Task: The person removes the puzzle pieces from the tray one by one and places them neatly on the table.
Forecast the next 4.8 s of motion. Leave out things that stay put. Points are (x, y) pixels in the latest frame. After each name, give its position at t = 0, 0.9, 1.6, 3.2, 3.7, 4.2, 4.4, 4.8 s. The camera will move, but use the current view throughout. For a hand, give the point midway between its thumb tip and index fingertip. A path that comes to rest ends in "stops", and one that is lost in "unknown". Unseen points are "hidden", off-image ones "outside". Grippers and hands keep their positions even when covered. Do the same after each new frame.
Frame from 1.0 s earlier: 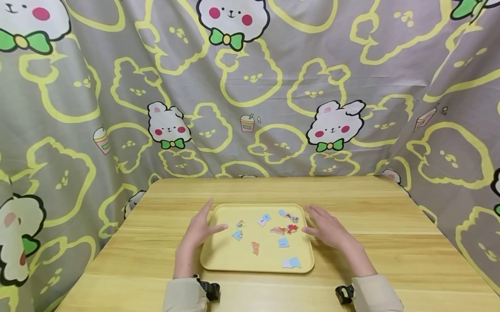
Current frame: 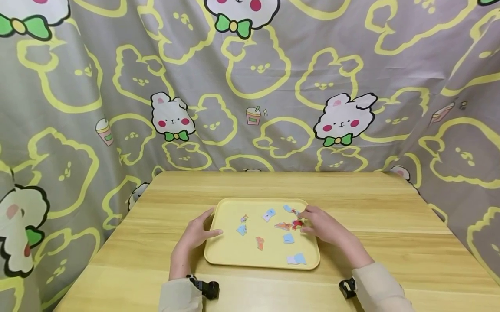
red puzzle piece: (297, 224) (297, 223) (297, 224) (296, 214) (297, 214) (303, 214) (305, 214) (312, 215)
right hand: (300, 226) (297, 227) (298, 227) (295, 219) (297, 218) (303, 218) (306, 218) (313, 218)

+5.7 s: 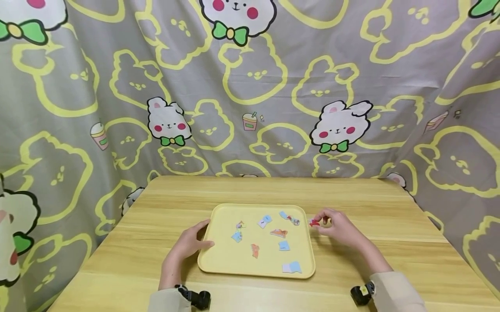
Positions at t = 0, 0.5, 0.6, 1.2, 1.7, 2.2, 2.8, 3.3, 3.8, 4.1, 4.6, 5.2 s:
red puzzle piece: (315, 223) (318, 224) (319, 225) (326, 226) (326, 230) (326, 235) (325, 236) hidden hidden hidden hidden (327, 237)
right hand: (316, 227) (319, 228) (320, 229) (327, 230) (327, 233) (327, 239) (326, 240) (322, 236) (308, 238) (303, 240) (292, 242) (286, 249)

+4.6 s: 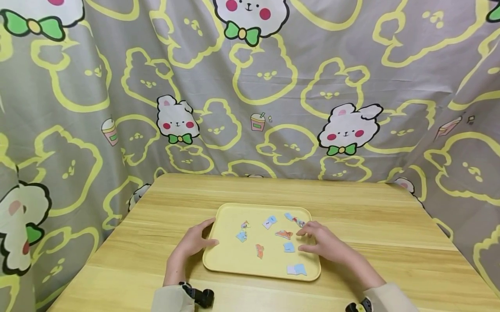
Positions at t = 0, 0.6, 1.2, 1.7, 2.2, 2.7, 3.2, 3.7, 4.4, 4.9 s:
small square light blue puzzle piece: (289, 247) (289, 247) (289, 249) (290, 248) (290, 244) (291, 235) (294, 233) (305, 233) (321, 234) (332, 235)
right hand: (298, 244) (292, 250) (292, 251) (293, 250) (293, 247) (295, 240) (298, 238) (308, 238) (324, 239) (336, 240)

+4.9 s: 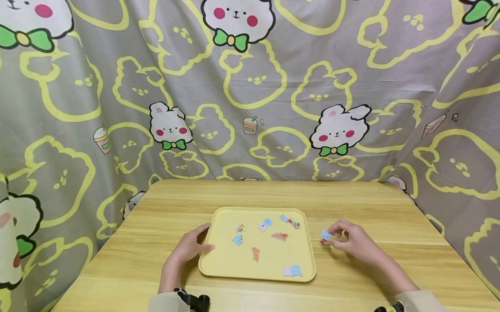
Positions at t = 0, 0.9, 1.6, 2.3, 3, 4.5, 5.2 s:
small square light blue puzzle piece: (326, 235) (341, 236) (343, 238) (345, 240) (344, 241) hidden hidden
right hand: (330, 240) (346, 241) (348, 242) (349, 244) (348, 245) (326, 233) (308, 230)

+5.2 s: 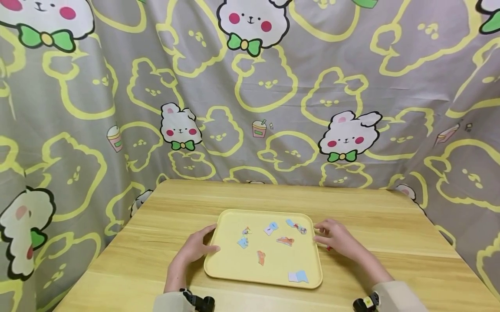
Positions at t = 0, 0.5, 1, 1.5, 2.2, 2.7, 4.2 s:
long blue and red patterned puzzle piece: (296, 226) (296, 226) (296, 227) (295, 226) (292, 224) (292, 222) (315, 226)
right hand: (315, 235) (306, 233) (303, 233) (304, 233) (301, 233) (299, 231) (323, 237)

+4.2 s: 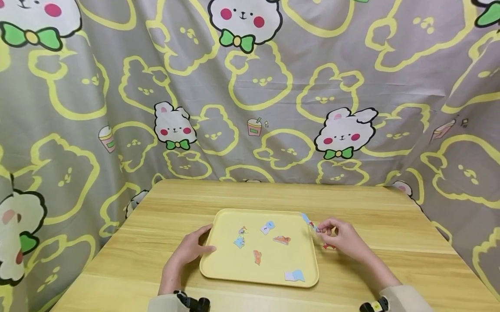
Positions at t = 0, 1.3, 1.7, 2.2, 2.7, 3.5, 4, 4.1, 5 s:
long blue and red patterned puzzle piece: (311, 224) (341, 229) (351, 232) (362, 237) (363, 240) (364, 245) stops
right hand: (319, 236) (350, 241) (360, 244) (371, 248) (373, 252) (375, 257) (374, 257) (373, 257) (355, 247)

